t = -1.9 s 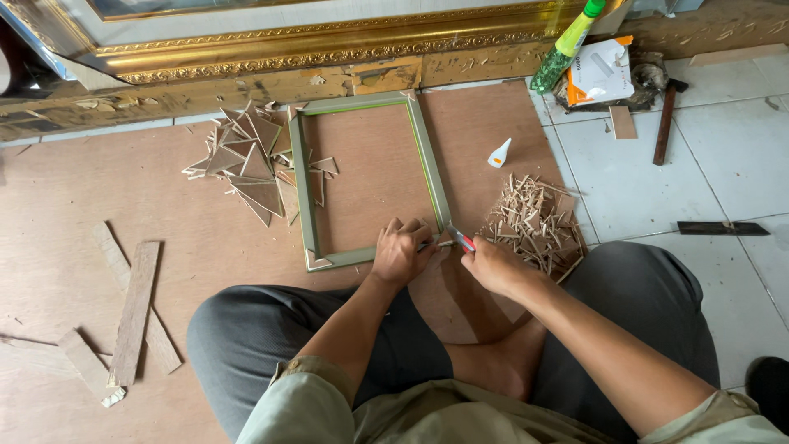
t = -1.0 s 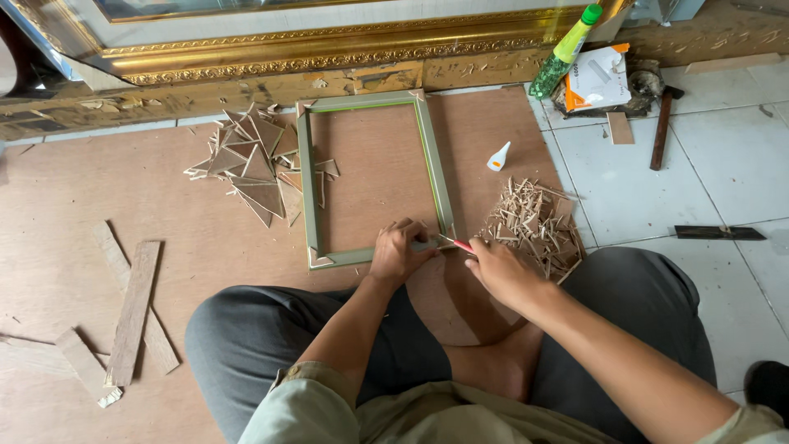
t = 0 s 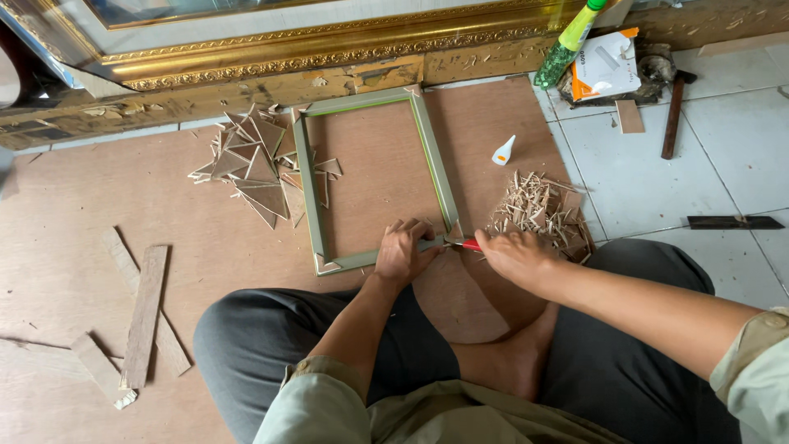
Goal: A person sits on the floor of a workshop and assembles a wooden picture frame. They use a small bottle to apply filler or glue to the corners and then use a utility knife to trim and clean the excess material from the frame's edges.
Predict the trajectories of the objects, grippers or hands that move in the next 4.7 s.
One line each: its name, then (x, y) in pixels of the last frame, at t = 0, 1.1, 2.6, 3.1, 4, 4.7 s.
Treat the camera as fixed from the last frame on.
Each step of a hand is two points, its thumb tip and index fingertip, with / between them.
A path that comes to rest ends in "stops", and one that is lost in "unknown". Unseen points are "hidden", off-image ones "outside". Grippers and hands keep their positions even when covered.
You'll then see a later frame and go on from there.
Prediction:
green wooden picture frame: (375, 179) (376, 180) (380, 178) (380, 180) (393, 75) (385, 29)
red utility knife: (470, 244) (482, 230) (469, 238) (490, 215) (499, 228) (499, 228)
left hand: (444, 257)/(432, 245) (456, 238)/(454, 240) (446, 253)/(440, 245) (451, 251)/(451, 245) outside (293, 73)/(294, 80)
right hand: (492, 249)/(492, 249) (479, 252)/(486, 237) (493, 254)/(474, 241) (487, 233)/(496, 230) outside (464, 82)/(486, 48)

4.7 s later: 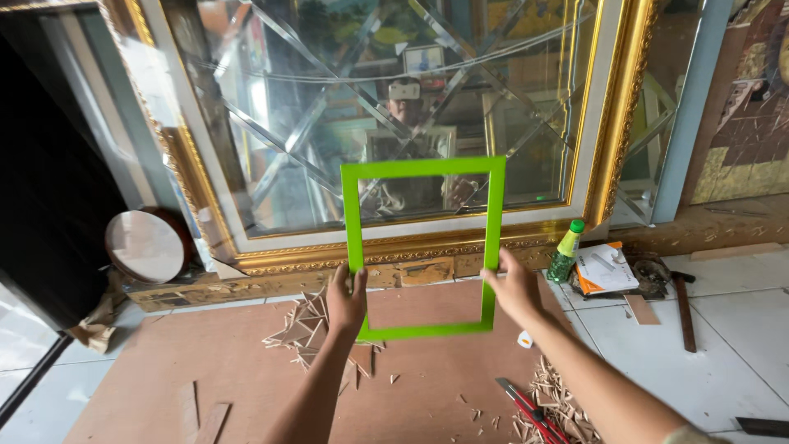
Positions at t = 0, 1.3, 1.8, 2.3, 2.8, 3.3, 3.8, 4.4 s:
green wooden picture frame: (424, 249) (431, 222) stops

